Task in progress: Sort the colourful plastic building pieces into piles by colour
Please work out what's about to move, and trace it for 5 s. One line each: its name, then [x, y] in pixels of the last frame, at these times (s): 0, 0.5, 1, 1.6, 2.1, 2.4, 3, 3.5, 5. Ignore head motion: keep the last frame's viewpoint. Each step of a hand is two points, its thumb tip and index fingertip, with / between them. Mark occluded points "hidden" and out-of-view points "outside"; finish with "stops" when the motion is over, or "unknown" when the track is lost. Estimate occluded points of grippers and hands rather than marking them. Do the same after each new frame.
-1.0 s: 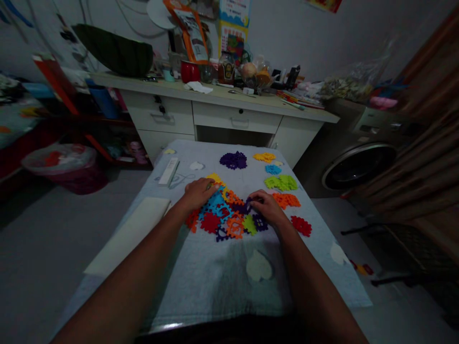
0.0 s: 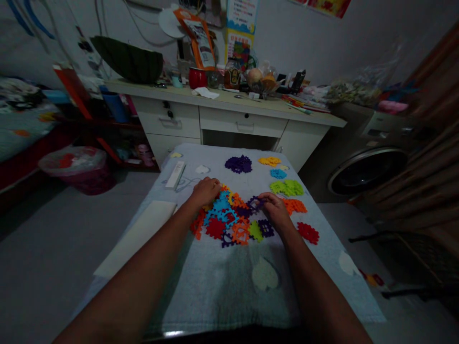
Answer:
purple open-centred gear piece: [255, 204] [254, 199] [242, 173] [240, 168] hidden hidden hidden hidden hidden
purple square piece: [266, 228] [266, 228] [266, 228] [266, 228] [266, 228] [265, 226] [264, 216] [244, 168] hidden
left hand: [220, 185]/[219, 188] [213, 203]/[207, 194] [213, 205]/[212, 196] [215, 205]/[214, 195] [216, 205]/[214, 196] [216, 207]/[215, 197] [216, 208]/[215, 197] stops
right hand: [263, 206]/[259, 199] [260, 199]/[261, 193] [248, 175]/[248, 170] [247, 170]/[244, 166] [263, 212]/[259, 205] [272, 227]/[264, 220] [270, 214]/[271, 209] [252, 171]/[252, 169] [244, 206]/[244, 197]

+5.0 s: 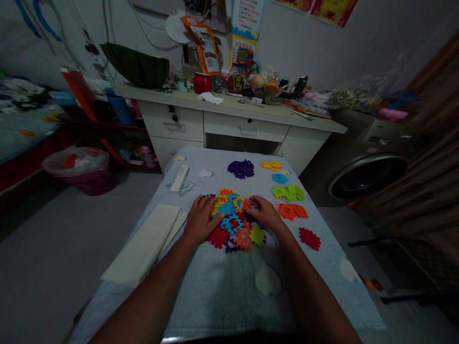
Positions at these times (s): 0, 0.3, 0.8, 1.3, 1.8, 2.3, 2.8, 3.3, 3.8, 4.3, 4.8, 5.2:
orange toothed piece: [247, 204] [248, 204] [250, 201] [253, 201] [303, 207] [301, 211] hidden hidden hidden hidden hidden hidden
purple round gear piece: [254, 216] [254, 216] [254, 216] [254, 216] [254, 216] [254, 216] [254, 216] [257, 212] [260, 209] [250, 187] [236, 170] [237, 169]
right hand: [247, 210]/[247, 202] [249, 212]/[247, 203] [253, 207]/[250, 198] [253, 205]/[252, 201] [305, 209]/[303, 205] [306, 210]/[307, 213] [280, 206]/[276, 207] [262, 221]/[253, 209] [261, 212]/[258, 212] [256, 185]/[253, 188] [241, 174]/[238, 171] [243, 175]/[241, 169]

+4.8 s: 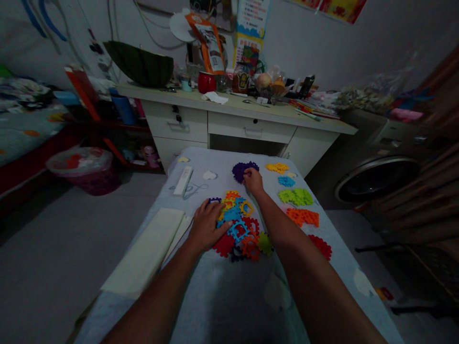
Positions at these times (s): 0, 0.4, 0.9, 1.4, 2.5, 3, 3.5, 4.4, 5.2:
yellow ring gear piece: [245, 207] [245, 207] [245, 207] [250, 211] [259, 200] [272, 174] [277, 168] hidden hidden
blue square window piece: hidden hidden [241, 204] [241, 204] [241, 204] [241, 204] [241, 204] [241, 204] [256, 201]
right hand: [246, 177]/[243, 173] [249, 177]/[246, 171] [256, 211]/[252, 205] [252, 216]/[251, 209] [266, 200]/[264, 200] [278, 173]/[278, 171] [276, 167]/[277, 165] [255, 200]/[253, 195] [265, 205]/[257, 199]

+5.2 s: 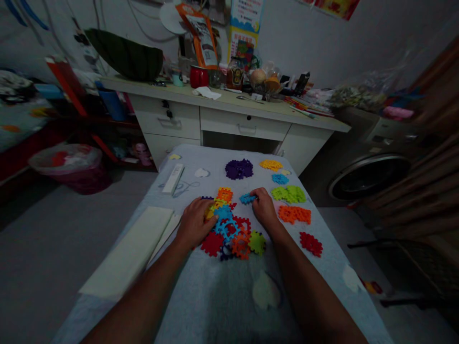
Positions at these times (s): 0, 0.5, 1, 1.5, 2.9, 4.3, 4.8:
blue square window piece: [248, 199] [248, 200] [264, 183] [273, 176] hidden hidden hidden
blue square frame piece: [224, 213] [224, 213] [224, 213] [224, 213] [227, 211] [239, 208] [245, 199]
right hand: [257, 203]/[250, 197] [247, 206]/[251, 198] [266, 188]/[265, 183] [278, 179]/[274, 176] [232, 211]/[233, 206] [246, 213]/[242, 205] [254, 204]/[250, 197]

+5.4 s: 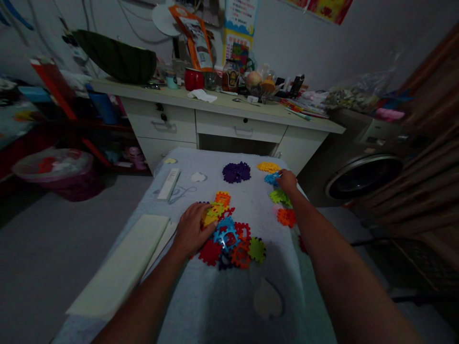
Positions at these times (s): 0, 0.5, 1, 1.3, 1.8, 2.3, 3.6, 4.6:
blue solid gear piece: [226, 224] [226, 224] [227, 221] [234, 210] [240, 216] [241, 217] [273, 177] hidden
right hand: [279, 180]/[278, 175] [271, 182]/[269, 178] [232, 224]/[225, 220] [241, 214]/[235, 212] [244, 224]/[236, 211] [243, 227]/[243, 214] [276, 181]/[278, 178] [228, 208]/[225, 197]

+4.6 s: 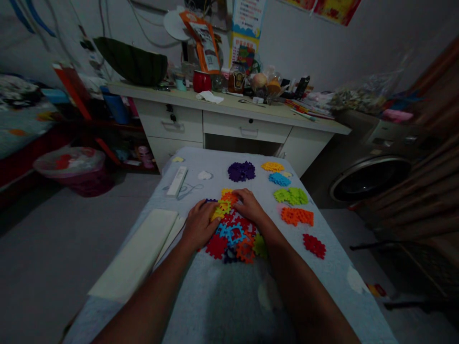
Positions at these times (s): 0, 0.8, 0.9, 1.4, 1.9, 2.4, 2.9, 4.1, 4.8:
orange round gear piece: [232, 196] [246, 197] [247, 197] [249, 202] [253, 203] [294, 213] [296, 215] hidden hidden
yellow square frame piece: [226, 194] [226, 194] [226, 194] [226, 194] [226, 194] [226, 194] [226, 194] [235, 198] [248, 207]
right hand: [234, 206]/[231, 195] [252, 195]/[251, 205] [253, 195]/[252, 205] [257, 202]/[258, 209] [253, 209]/[253, 202] [296, 218]/[292, 208] [304, 223]/[298, 210] [242, 197]/[237, 195] [257, 210]/[250, 201]

